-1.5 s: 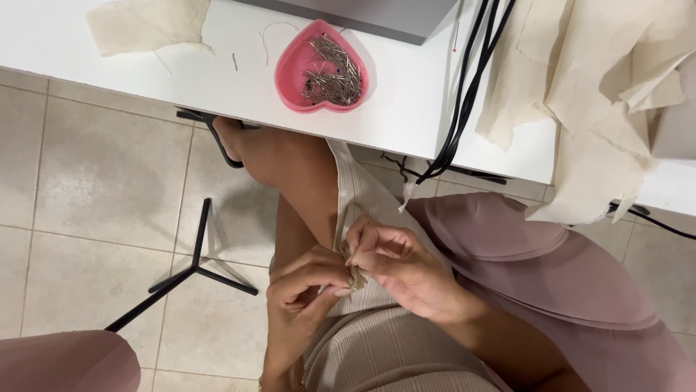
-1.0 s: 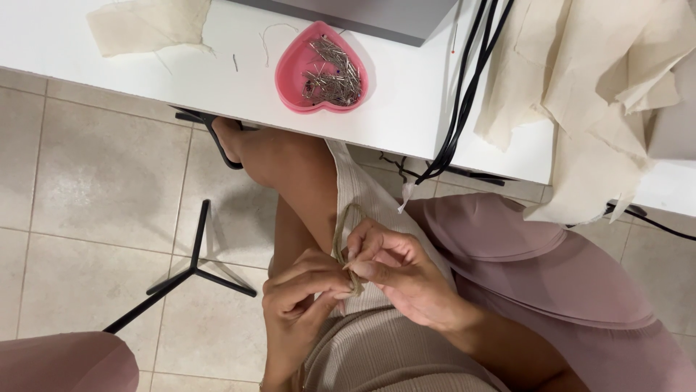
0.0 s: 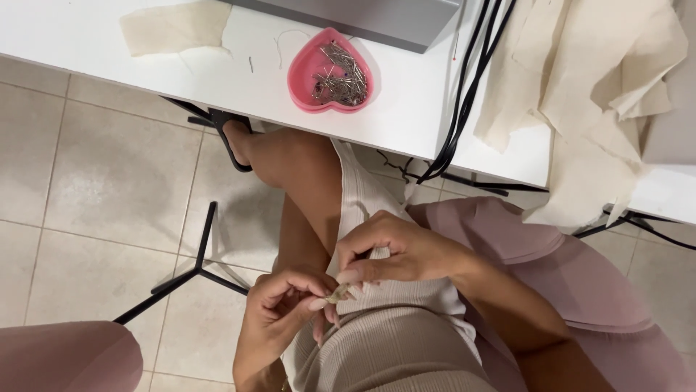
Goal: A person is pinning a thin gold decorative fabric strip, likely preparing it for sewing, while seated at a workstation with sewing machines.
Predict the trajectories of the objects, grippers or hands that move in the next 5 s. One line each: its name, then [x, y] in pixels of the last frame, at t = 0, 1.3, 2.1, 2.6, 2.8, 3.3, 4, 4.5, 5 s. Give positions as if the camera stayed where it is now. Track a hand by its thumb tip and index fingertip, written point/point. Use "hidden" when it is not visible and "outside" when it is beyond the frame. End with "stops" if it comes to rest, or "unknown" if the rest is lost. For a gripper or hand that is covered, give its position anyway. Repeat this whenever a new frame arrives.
thin gold fabric strip: [340, 292] [350, 294] [354, 291] [362, 290] [363, 286] [361, 287] [353, 253] [345, 237] [344, 236]
left hand: [323, 298]/[326, 300] [313, 331]/[311, 331] [352, 315]/[342, 289] [350, 305]/[337, 288] [348, 303]/[339, 291] [346, 299]/[340, 285] [327, 280]/[337, 277] [319, 271]/[328, 264] [319, 268]/[329, 263]
right hand: [342, 283]/[344, 291] [363, 313]/[343, 279] [360, 303]/[367, 292] [367, 298]/[371, 278] [365, 297]/[359, 273] [366, 290]/[362, 280] [349, 244]/[338, 232] [341, 81]/[349, 64] [355, 85]/[353, 72]

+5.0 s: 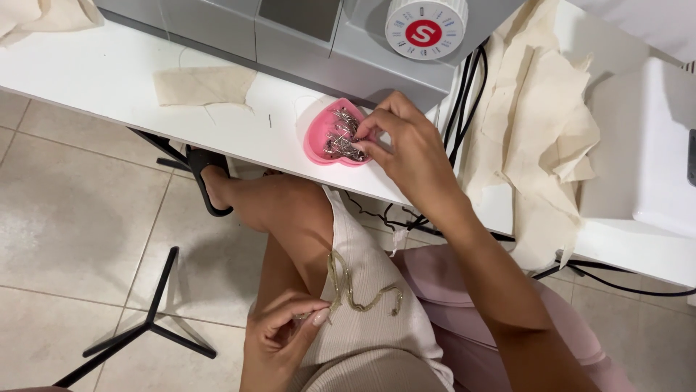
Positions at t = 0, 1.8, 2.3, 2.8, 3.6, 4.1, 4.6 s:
thin gold fabric strip: [348, 281] [349, 278] [351, 276] [351, 278] [359, 288] [367, 283] [361, 280]
small metal sewing pin: [355, 144] hidden hidden hidden hidden [357, 298] [344, 292]
left hand: [324, 313]/[333, 307] [323, 313]/[330, 309] [324, 316]/[330, 308] [328, 317]/[334, 311] [332, 323]/[340, 311] [341, 319]/[340, 306] [332, 308]/[337, 301]
right hand: [360, 146]/[361, 136] [269, 371]/[269, 369] unknown

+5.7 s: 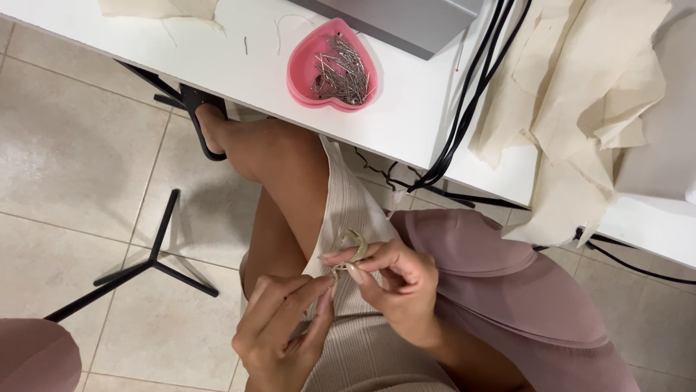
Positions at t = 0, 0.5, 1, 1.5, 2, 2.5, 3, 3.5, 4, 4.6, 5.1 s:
thin gold fabric strip: [358, 250] [349, 251] [357, 256] [343, 255] [341, 254] [348, 254] [346, 260] [342, 264] [344, 278] [347, 288] [355, 285]
left hand: [329, 285]/[331, 281] [330, 288]/[332, 285] [343, 296]/[333, 275] [334, 293]/[339, 281] [324, 293]/[339, 280] [332, 293]/[344, 283] [321, 288]/[334, 276] [332, 322]/[344, 315] [307, 347]/[310, 341] [331, 327]/[340, 328] [331, 358]/[341, 349]
right hand: [350, 271]/[360, 272] [341, 272]/[351, 275] [354, 274]/[356, 272] [349, 269]/[348, 263] [345, 278]/[351, 272] [355, 259]/[352, 238] [350, 255]/[359, 237] [375, 235]/[353, 204] [374, 233]/[368, 217] [330, 306]/[331, 277] [372, 248]/[366, 228]

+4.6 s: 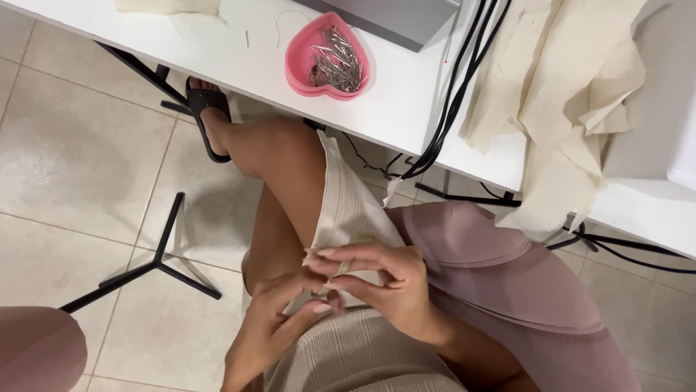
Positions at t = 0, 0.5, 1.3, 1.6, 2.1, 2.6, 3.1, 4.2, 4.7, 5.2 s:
thin gold fabric strip: [344, 266] [352, 266] [330, 266] [310, 303] [303, 298] [309, 303] [307, 300] [315, 292] [317, 288] [317, 281]
left hand: [328, 302]/[337, 306] [329, 336]/[339, 329] [330, 294]/[327, 278] [298, 318]/[299, 305] [291, 309]/[279, 294] [286, 306]/[285, 294] [294, 303]/[284, 287] [300, 295]/[301, 287] [292, 297]/[288, 293] [276, 295]/[272, 290]
right hand: [327, 283]/[328, 254] [368, 229]/[361, 211] [355, 259]/[340, 231] [320, 280]/[283, 269] [326, 282]/[322, 260] [314, 315]/[318, 287] [332, 288]/[328, 293] [321, 291]/[332, 283] [337, 281]/[348, 266] [350, 271]/[363, 258]

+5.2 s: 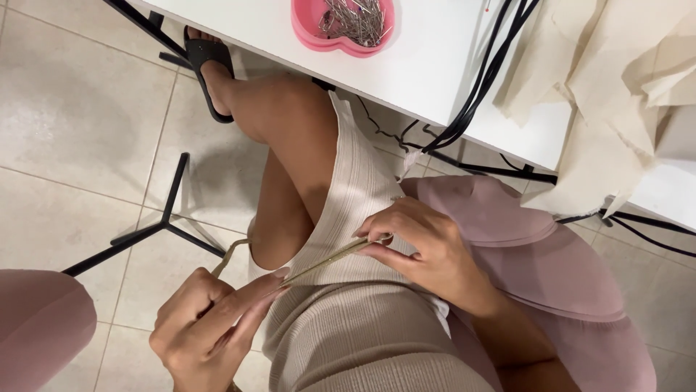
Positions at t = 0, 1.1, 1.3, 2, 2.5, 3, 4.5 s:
thin gold fabric strip: [320, 265] [301, 264] [306, 265] [386, 305] [374, 286] [364, 273] [363, 244]
left hand: [276, 277]/[271, 274] [245, 291]/[238, 286] [243, 287]/[245, 286] [373, 326]/[382, 310] [364, 312]/[378, 294] [361, 286]/[372, 276] [347, 267]/[363, 247]
right hand: [356, 253]/[370, 241] [373, 243]/[379, 227] [381, 249]/[391, 236] [426, 295]/[433, 275] [435, 259]/[435, 247] [380, 272]/[384, 255] [360, 200]/[344, 207]

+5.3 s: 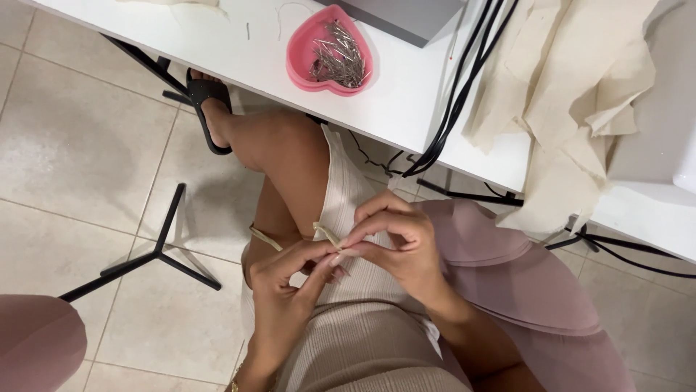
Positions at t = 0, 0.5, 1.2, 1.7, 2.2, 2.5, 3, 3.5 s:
thin gold fabric strip: [331, 238] [327, 235] [324, 242] [379, 227] [443, 201] [476, 194] [521, 173] [566, 290]
small metal sewing pin: [339, 250] [356, 69] hidden hidden hidden hidden hidden hidden
left hand: [339, 256]/[345, 249] [326, 256]/[334, 252] [320, 264]/[327, 247] [325, 298]/[333, 275] [288, 312]/[302, 291] [278, 324]/[292, 304] [305, 341]/[320, 316] [316, 330]/[327, 306]
right hand: [344, 250]/[348, 240] [358, 68]/[367, 69] [320, 228]/[305, 231] [446, 141]/[430, 152] [654, 47]/[613, 57] outside unknown

